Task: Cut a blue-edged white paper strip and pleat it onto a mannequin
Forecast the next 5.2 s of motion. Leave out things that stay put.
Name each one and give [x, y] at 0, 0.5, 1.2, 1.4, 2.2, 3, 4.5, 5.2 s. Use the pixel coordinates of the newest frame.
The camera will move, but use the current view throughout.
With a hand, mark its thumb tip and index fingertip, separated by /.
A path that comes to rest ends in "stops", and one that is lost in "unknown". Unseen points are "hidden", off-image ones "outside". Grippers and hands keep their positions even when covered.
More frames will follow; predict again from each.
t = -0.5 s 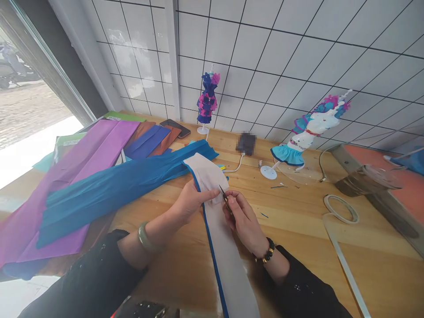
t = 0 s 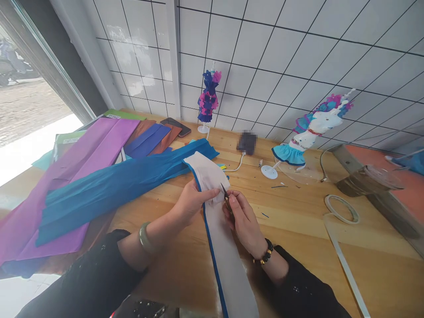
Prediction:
left hand: [222, 190]/[218, 182] [222, 191]/[218, 183] [222, 190]/[219, 182] [222, 190]/[219, 182] [221, 192]/[220, 184] [220, 189]/[218, 182] [230, 200]/[227, 192] [230, 200]/[227, 192]
right hand: [232, 195]/[226, 196] [231, 196]/[225, 198] [231, 196]/[228, 207] [231, 196]/[227, 207] [230, 196]/[225, 204] [232, 196]/[227, 205] [235, 193]/[233, 209] [235, 193]/[232, 208]

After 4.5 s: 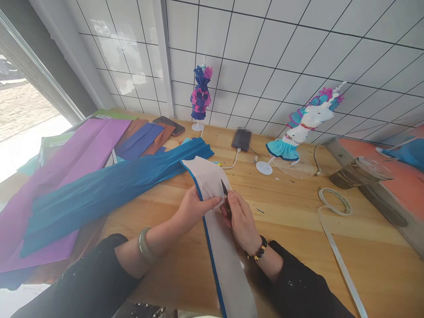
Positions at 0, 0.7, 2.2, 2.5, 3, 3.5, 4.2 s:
blue-edged white paper strip: [219, 232] [219, 229] [219, 228] [219, 229] [217, 229] [212, 224] [204, 207]
small dark thread snips: [225, 192] [225, 190] [224, 191] [224, 191] [218, 200] [221, 198] [223, 199]
left hand: [224, 199]/[222, 191] [224, 198]/[221, 190] [224, 200]/[220, 190] [221, 195]/[220, 189] [191, 164]/[205, 166] [175, 153]/[184, 149] [175, 153]/[179, 149]
right hand: [229, 192]/[227, 207] [228, 192]/[227, 206] [228, 191]/[225, 203] [228, 192]/[225, 203] [221, 199]/[218, 210] [218, 202]/[217, 199] [213, 208]/[217, 201]

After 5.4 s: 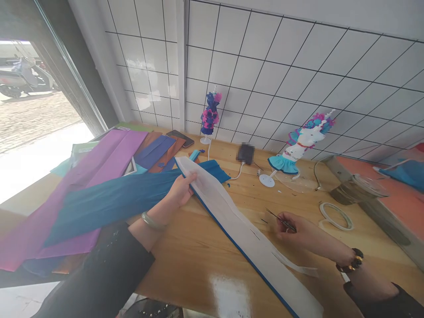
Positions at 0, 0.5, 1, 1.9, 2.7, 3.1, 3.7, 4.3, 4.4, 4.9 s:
blue-edged white paper strip: [240, 231] [235, 226] [231, 220] [228, 220] [223, 220] stops
small dark thread snips: [282, 221] [234, 209] [233, 200] hidden [218, 190] stops
thin white paper offcut: [285, 260] hidden hidden hidden [272, 240] stops
left hand: [198, 174]/[199, 172] [197, 172]/[204, 173] [198, 171]/[207, 172] [212, 187]/[212, 179] [214, 188]/[212, 180] stops
right hand: [277, 233]/[281, 233] [235, 208]/[237, 219] [234, 197]/[238, 210] unknown

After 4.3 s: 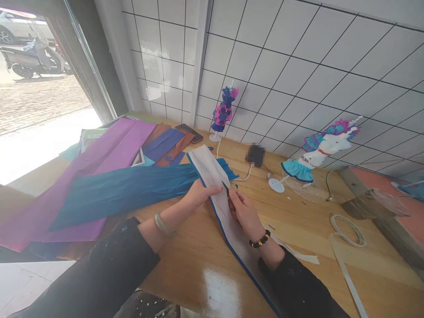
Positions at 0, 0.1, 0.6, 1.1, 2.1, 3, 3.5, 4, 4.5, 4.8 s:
blue-edged white paper strip: [231, 224] [231, 224] [230, 224] [231, 225] [236, 236] stops
small dark thread snips: [228, 190] [228, 190] [228, 190] [235, 199] [246, 228] [251, 196] [240, 205] [235, 203] [234, 199] [233, 199]
thin white paper offcut: [286, 247] [286, 247] [286, 247] [299, 252] [291, 234] [255, 224] [295, 237] stops
left hand: [224, 190]/[223, 182] [225, 190]/[223, 181] [225, 188]/[223, 182] [223, 186]/[220, 179] [219, 180]/[219, 180] [219, 180]/[219, 179] [217, 179]/[218, 178] [220, 183]/[220, 181] [225, 190]/[224, 182] [226, 191]/[225, 183]
right hand: [230, 189]/[231, 201] [230, 189]/[231, 202] [231, 189]/[231, 202] [238, 199]/[237, 210] [240, 231]/[240, 228] [238, 201]/[242, 200] [243, 203]/[241, 212] [237, 202]/[241, 217] [236, 197]/[239, 211] [235, 195]/[236, 210]

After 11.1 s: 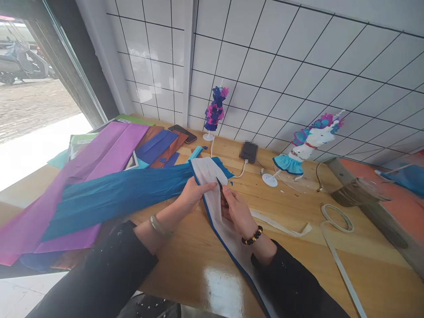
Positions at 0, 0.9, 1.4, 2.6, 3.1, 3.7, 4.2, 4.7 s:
blue-edged white paper strip: [226, 233] [225, 233] [223, 233] [218, 234] stops
left hand: [218, 184]/[215, 178] [210, 173]/[210, 173] [208, 173]/[205, 170] [212, 176]/[207, 170] [212, 177]/[206, 172] stops
right hand: [223, 184]/[226, 200] [221, 186]/[224, 202] [221, 189]/[224, 205] [219, 184]/[220, 199] [218, 181]/[218, 198] stops

